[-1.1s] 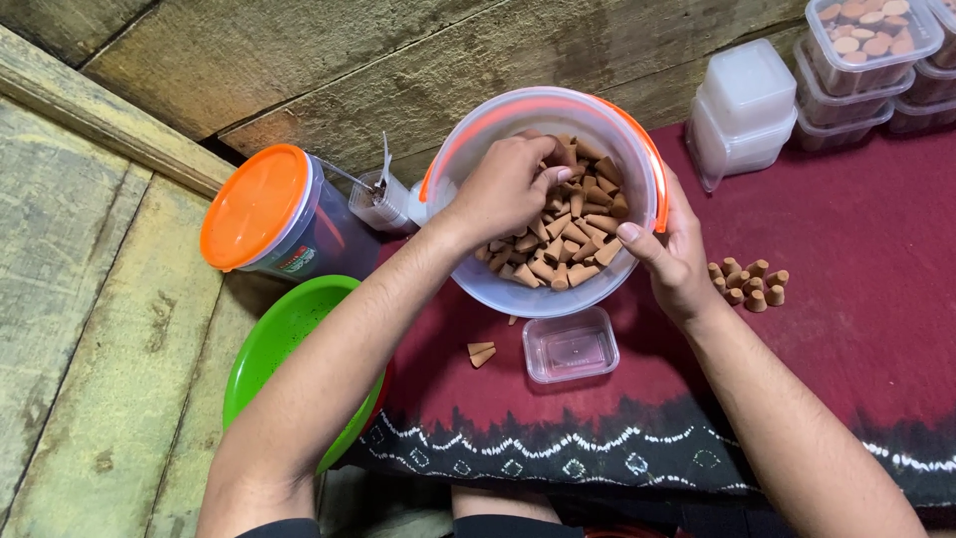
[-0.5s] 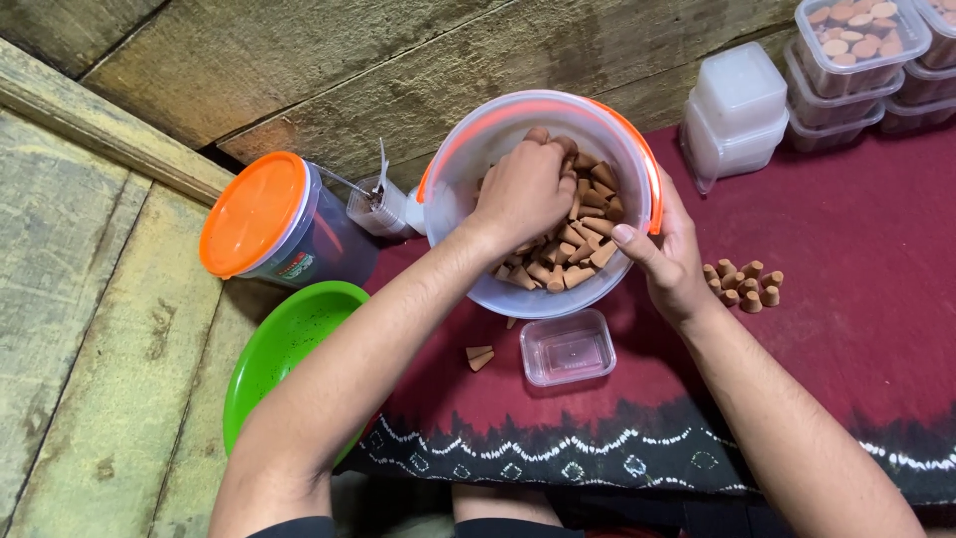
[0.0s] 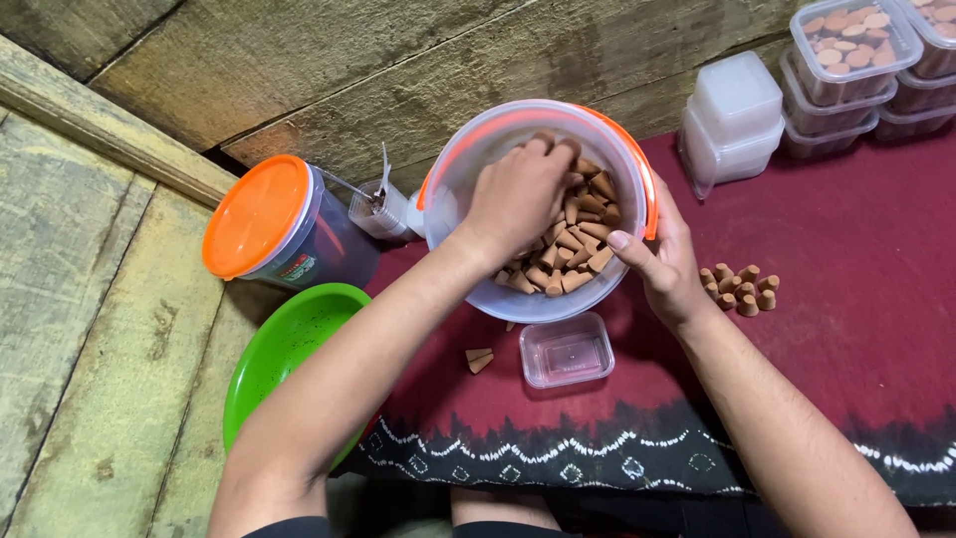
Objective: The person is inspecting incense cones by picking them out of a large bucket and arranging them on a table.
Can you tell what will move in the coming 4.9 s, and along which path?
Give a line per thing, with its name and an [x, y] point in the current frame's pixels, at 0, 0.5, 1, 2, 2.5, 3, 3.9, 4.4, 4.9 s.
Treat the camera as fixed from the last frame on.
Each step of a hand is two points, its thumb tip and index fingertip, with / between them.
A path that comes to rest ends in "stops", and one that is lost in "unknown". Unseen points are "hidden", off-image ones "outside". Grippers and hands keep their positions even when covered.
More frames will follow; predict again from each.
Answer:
brown incense cone: hidden hidden hidden hidden hidden hidden [475, 346] [491, 282] [445, 342]
left hand: [575, 179]/[567, 162] [538, 199]/[525, 186] [532, 202]/[505, 192] [576, 264]/[587, 243] [568, 272]/[571, 251] [564, 253]/[570, 240] [473, 350]/[487, 330] [484, 298]/[478, 269] [444, 359]/[433, 341]

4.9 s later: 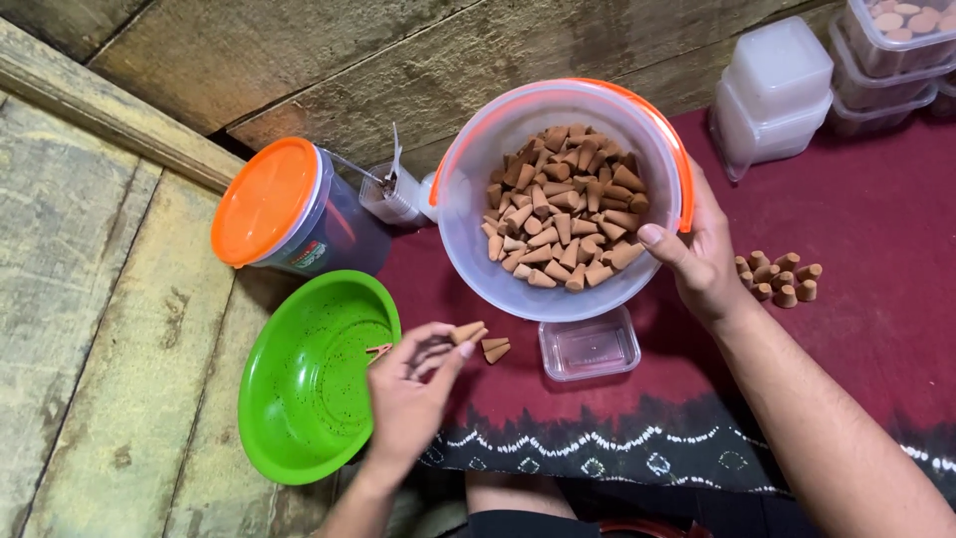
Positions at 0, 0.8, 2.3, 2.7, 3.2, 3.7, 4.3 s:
brown incense cone: [468, 332] [490, 323] [496, 330] [496, 330] [496, 330] [496, 330] hidden
left hand: [467, 350]/[455, 330] [487, 333]/[481, 323] [488, 296]/[478, 301] [479, 299]/[481, 295] [495, 352]/[501, 343] [483, 332]/[487, 329] [524, 269]/[543, 273]
right hand: [646, 229]/[650, 142] [649, 229]/[661, 132] [648, 224]/[666, 128] [648, 224]/[664, 132] stops

